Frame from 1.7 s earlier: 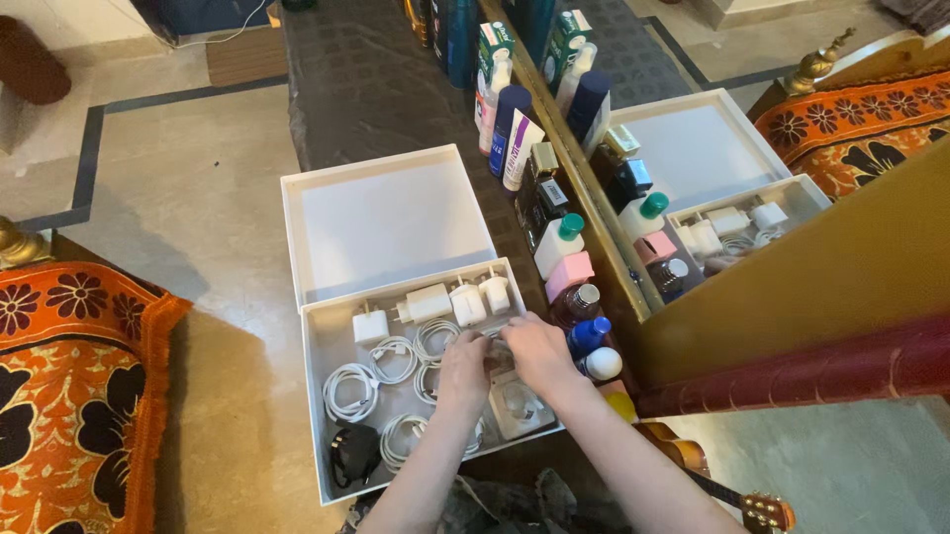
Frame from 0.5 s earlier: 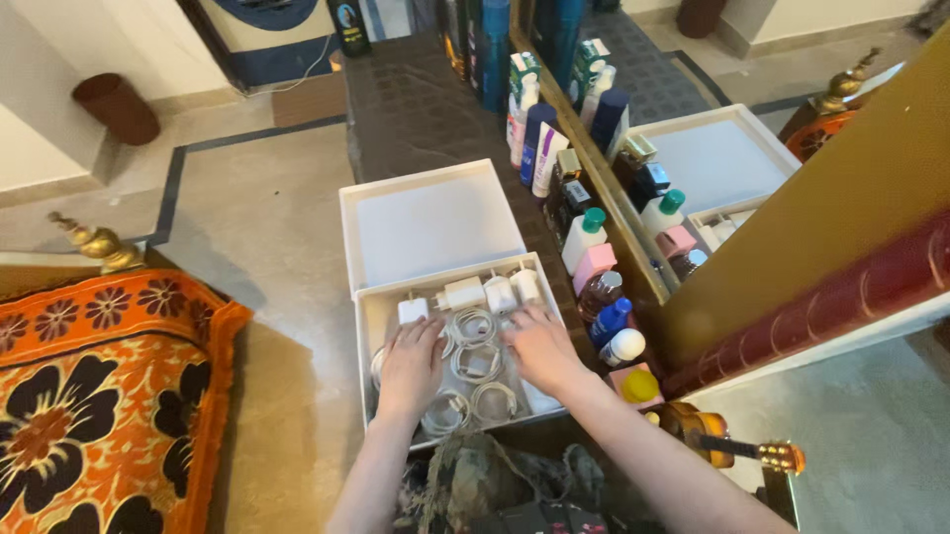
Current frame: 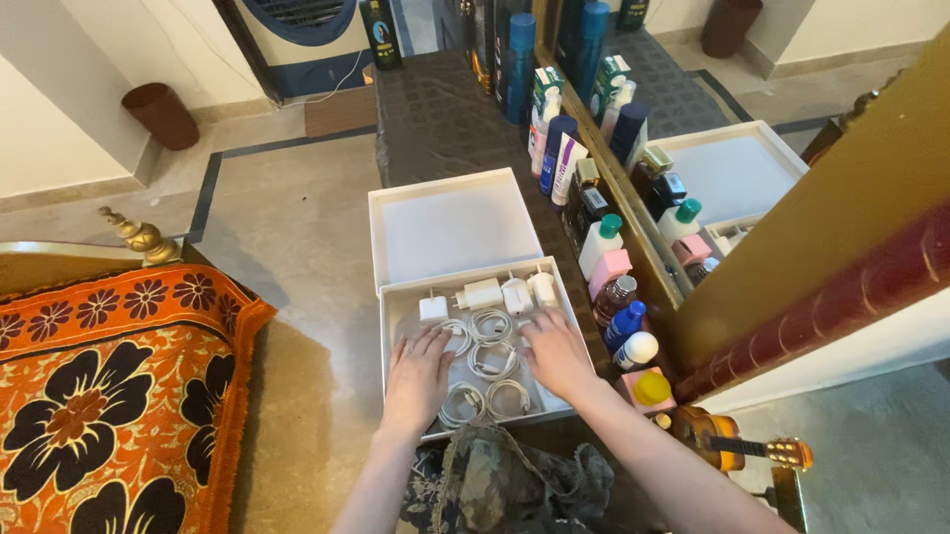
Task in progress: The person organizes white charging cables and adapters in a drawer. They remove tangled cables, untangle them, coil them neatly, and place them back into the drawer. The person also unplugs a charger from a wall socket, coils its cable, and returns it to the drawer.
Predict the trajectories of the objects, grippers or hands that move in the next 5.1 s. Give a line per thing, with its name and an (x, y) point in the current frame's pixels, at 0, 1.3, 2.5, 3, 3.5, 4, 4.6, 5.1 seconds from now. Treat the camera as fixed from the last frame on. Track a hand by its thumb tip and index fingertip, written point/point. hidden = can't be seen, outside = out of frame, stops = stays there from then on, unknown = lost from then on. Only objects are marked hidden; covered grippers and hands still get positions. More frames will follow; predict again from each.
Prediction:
left hand: (449, 353)/(447, 333) (182, 374)/(150, 345) (136, 87)/(110, 66) (144, 17)/outside outside outside outside outside
right hand: (528, 353)/(523, 333) (201, 343)/(224, 289) (167, 77)/(173, 39) (161, 13)/outside outside outside outside outside

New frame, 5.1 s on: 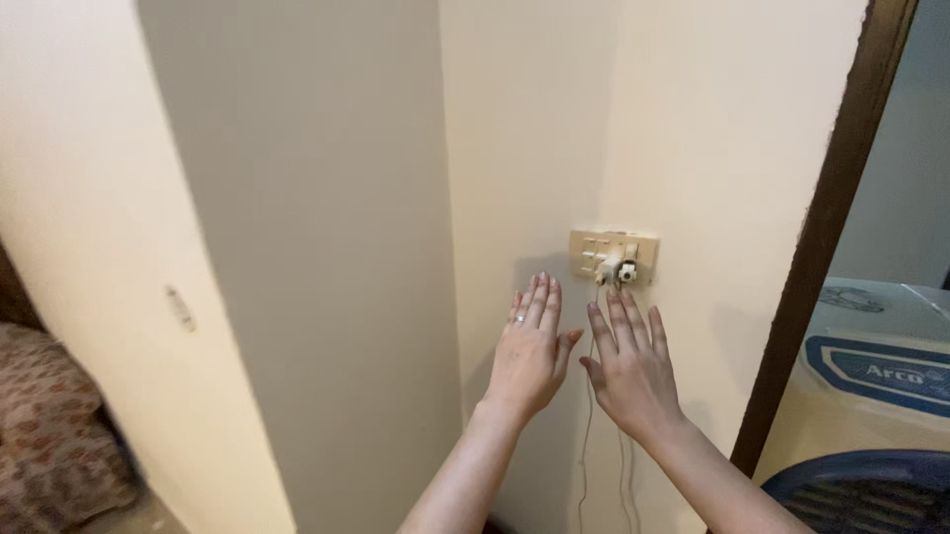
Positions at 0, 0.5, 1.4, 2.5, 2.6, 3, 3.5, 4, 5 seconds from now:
white square charger adapter: (610, 264) (610, 264) (658, 297) (466, 286) (462, 296) (431, 345) (261, 467) outside hidden
long off-white charging cable: (588, 415) (588, 415) (664, 464) (590, 401) (585, 414) (561, 466) outside outside hidden
left hand: (574, 330)/(550, 282) (631, 331)/(622, 290) (651, 336)/(656, 294) (561, 333)/(570, 342) (553, 340)/(557, 343) (536, 382)/(537, 375) (467, 457)/(473, 438) outside unknown
right hand: (584, 360)/(595, 306) (689, 355)/(673, 329) (711, 364)/(707, 339) (553, 365)/(581, 323) (549, 382)/(575, 332) (567, 397)/(563, 395) (494, 465)/(493, 466) outside unknown

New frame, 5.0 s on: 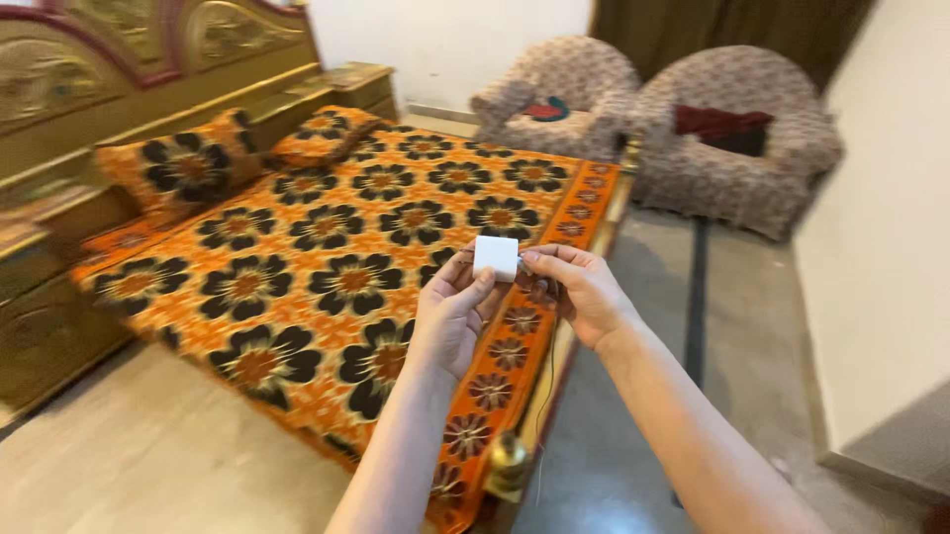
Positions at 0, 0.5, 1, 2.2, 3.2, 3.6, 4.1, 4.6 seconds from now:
white square charger adapter: (496, 258) (227, 313) (148, 436) outside outside outside outside outside
long off-white charging cable: (552, 363) (306, 377) (237, 460) outside outside outside outside hidden
left hand: (487, 271)/(484, 244) (211, 328)/(214, 304) (135, 454)/(133, 437) outside outside outside outside unknown
right hand: (534, 255)/(527, 255) (270, 297)/(268, 303) (181, 411)/(184, 415) outside outside outside outside unknown

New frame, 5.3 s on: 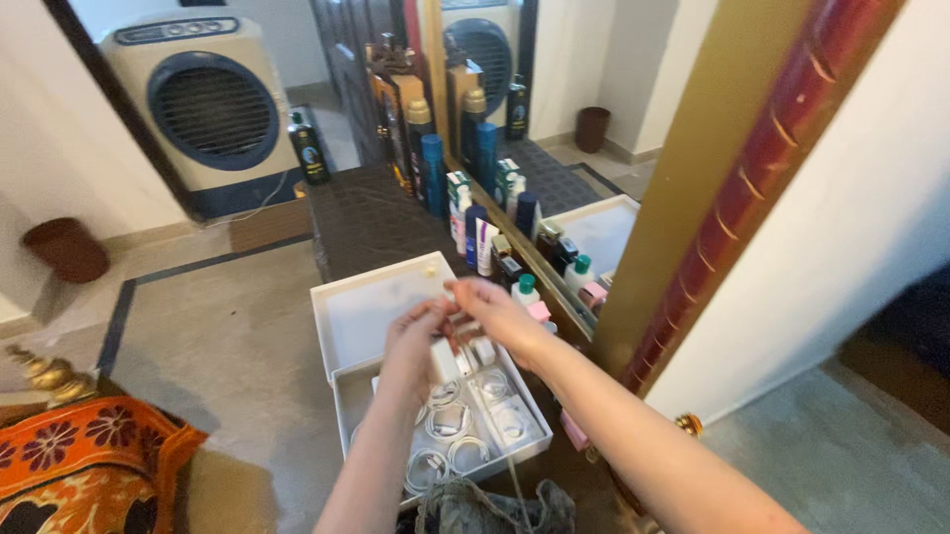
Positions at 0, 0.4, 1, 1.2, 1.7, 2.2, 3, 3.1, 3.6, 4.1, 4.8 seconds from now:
white square charger adapter: (442, 360) (345, 289) (456, 407) (437, 390) (337, 321) (361, 312) (389, 308) (394, 312) (386, 323) (381, 331) (398, 416)
long off-white charging cable: (482, 393) (413, 328) (457, 252) (425, 234) (336, 275) (387, 269) (417, 285) (419, 303) (408, 307) (367, 297) (399, 305)
left hand: (442, 300)/(455, 307) (313, 247)/(327, 251) (466, 355)/(481, 349) (439, 331)/(450, 335) (298, 278)/(313, 276) (346, 263)/(357, 264) (368, 286)/(381, 287) (384, 300)/(383, 292) (381, 316)/(369, 313) (371, 321)/(369, 325) (389, 412)/(380, 397)
right hand: (458, 287)/(443, 292) (481, 394)/(472, 387) (444, 254)/(440, 245) (450, 251)/(441, 231) (454, 387)/(444, 387) (417, 268)/(419, 264) (403, 278)/(408, 268) (412, 294)/(416, 286) (411, 306)/(405, 305) (464, 351)/(466, 350) (438, 404)/(436, 391)

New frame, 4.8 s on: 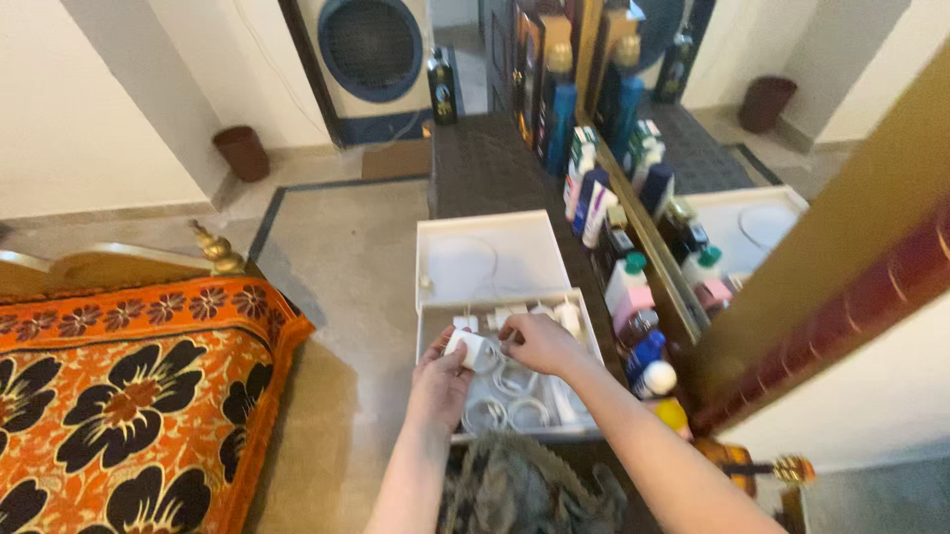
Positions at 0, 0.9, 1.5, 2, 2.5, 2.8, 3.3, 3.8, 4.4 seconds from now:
white square charger adapter: (466, 350) (463, 423) (466, 441) (489, 417) (500, 361) (516, 354) (506, 345) (509, 354) (428, 363)
camouflage cloth: (520, 487) (509, 480) (477, 525) (498, 502) (526, 475) (517, 457) (538, 454) (525, 454) (447, 486)
left hand: (459, 344)/(454, 329) (441, 419)/(457, 417) (452, 429)/(468, 421) (461, 406)/(480, 400) (482, 357)/(489, 343) (513, 361)/(510, 328) (502, 341)/(494, 318) (502, 355)/(494, 328) (415, 358)/(412, 338)
right hand: (504, 350)/(505, 338) (561, 403)/(551, 401) (481, 418)/(487, 414) (505, 384)/(503, 372) (537, 361)/(532, 343) (543, 342)/(519, 337) (549, 323)/(514, 321) (530, 326)/(518, 329) (472, 347)/(454, 338)

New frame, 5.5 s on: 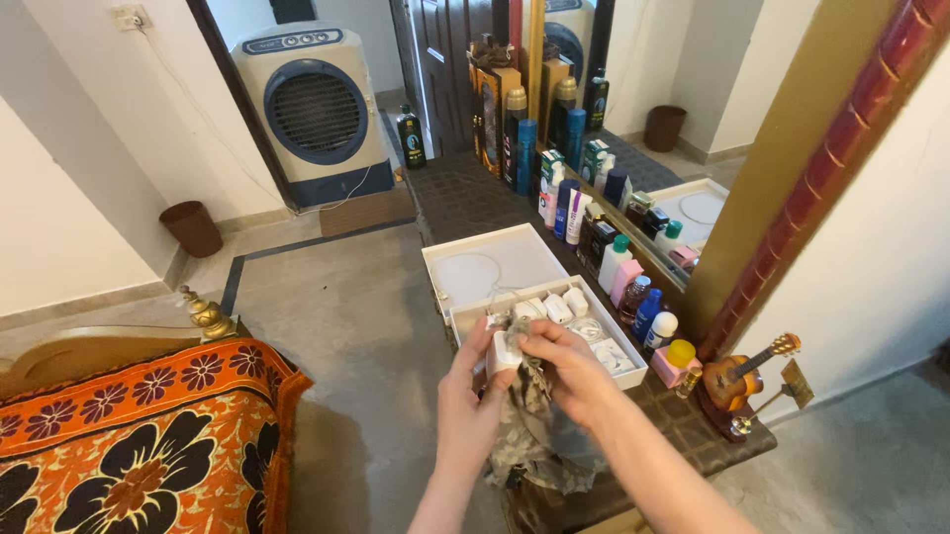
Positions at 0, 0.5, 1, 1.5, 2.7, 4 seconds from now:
white square charger adapter: (503, 356) (543, 325) (536, 307) (555, 319) (528, 345) (471, 329)
camouflage cloth: (534, 430) (561, 399) (592, 362) (600, 365) (600, 420) hidden
left hand: (510, 374)/(481, 319) (535, 349)/(527, 286) (515, 285)/(537, 283) (527, 291)/(548, 303) (521, 335)/(518, 340) (458, 327)/(456, 319)
right hand: (524, 339)/(525, 330) (565, 317)/(562, 305) (583, 285)/(579, 278) (571, 296)/(575, 297) (584, 375)/(569, 359) (484, 343)/(471, 324)

